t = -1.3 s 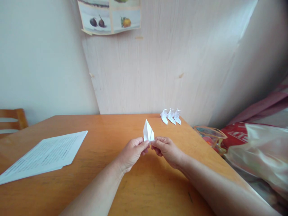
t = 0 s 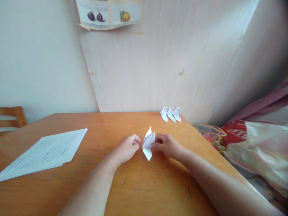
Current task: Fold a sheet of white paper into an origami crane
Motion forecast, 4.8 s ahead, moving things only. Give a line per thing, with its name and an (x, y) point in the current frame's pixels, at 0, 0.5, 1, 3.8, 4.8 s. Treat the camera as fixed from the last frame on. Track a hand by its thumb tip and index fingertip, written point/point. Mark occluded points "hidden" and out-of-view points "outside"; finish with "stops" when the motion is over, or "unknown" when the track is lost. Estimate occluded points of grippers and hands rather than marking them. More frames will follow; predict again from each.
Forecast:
white folded paper crane: (148, 143) (148, 152) stops
left hand: (140, 145)/(142, 145) (146, 156)/(147, 152) (146, 157)/(147, 154) (146, 146)/(145, 151) (147, 150)/(147, 150)
right hand: (153, 146)/(155, 146) (153, 151)/(153, 149) (151, 152)/(155, 152) (151, 146)/(152, 149) (153, 150)/(152, 149)

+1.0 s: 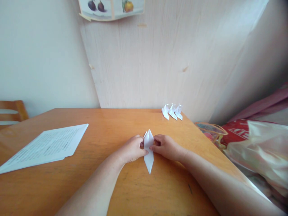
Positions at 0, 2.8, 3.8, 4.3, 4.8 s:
left hand: (147, 153)/(148, 150) (148, 142)/(146, 147) (148, 146)/(148, 146) (150, 145)/(150, 145) (154, 138)/(152, 139)
right hand: (152, 148)/(156, 148) (152, 143)/(153, 145) (154, 146)/(153, 145) (156, 141)/(155, 140) (156, 140)/(155, 141)

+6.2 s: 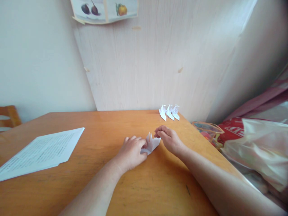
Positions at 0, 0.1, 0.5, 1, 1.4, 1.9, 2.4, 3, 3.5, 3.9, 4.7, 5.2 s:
white folded paper crane: (151, 145) (151, 146) (151, 150) (143, 151) (144, 151) (144, 154) stops
left hand: (144, 153)/(146, 150) (141, 151)/(146, 150) (151, 152)/(145, 147) (145, 144)/(146, 143) (146, 139)/(147, 139) (149, 141)/(149, 142) (150, 141)/(150, 144) stops
right hand: (159, 133)/(156, 134) (159, 135)/(155, 135) (157, 141)/(155, 144) (152, 159)/(148, 160) (152, 140)/(152, 143) (152, 138)/(151, 138) (152, 139)/(150, 138) (153, 140)/(152, 140) (153, 141)/(151, 140) (153, 140)/(151, 140) (154, 140)/(153, 141) (154, 141)/(153, 144)

